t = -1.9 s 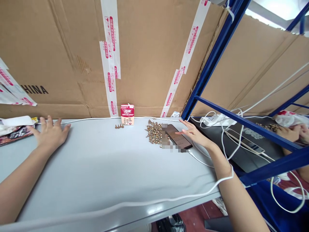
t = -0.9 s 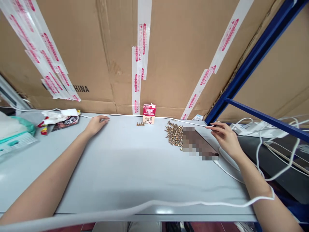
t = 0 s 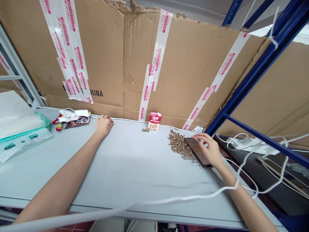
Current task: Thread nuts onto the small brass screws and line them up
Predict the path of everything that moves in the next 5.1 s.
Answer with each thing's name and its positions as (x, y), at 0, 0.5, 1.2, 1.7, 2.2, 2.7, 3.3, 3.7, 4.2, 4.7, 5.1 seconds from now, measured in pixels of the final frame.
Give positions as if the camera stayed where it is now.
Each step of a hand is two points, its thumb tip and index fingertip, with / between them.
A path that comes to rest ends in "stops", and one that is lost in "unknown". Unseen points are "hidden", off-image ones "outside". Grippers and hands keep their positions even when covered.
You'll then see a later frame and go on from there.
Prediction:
left hand: (113, 123)/(113, 124) (128, 123)/(128, 123) (143, 130)/(143, 130) (145, 131)/(144, 131) stops
right hand: (199, 140)/(192, 139) (148, 132)/(150, 130) (142, 136)/(142, 136) (145, 132)/(147, 132) (147, 131)/(149, 131) (149, 129)/(150, 132) (147, 131)/(148, 133) (147, 131)/(147, 131) (150, 130)/(147, 134) stops

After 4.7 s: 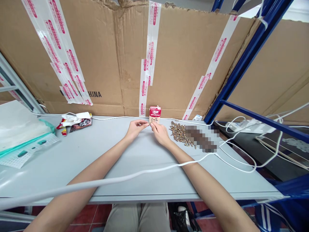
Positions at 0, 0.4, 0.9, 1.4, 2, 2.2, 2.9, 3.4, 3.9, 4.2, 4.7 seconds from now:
left hand: (149, 124)/(149, 124) (149, 124)/(148, 123) (150, 127)/(150, 126) (150, 124)/(151, 128) (150, 126)/(151, 125) (150, 126)/(151, 125) (151, 126)/(153, 128) (151, 127)/(153, 130) (151, 128)/(151, 128) stops

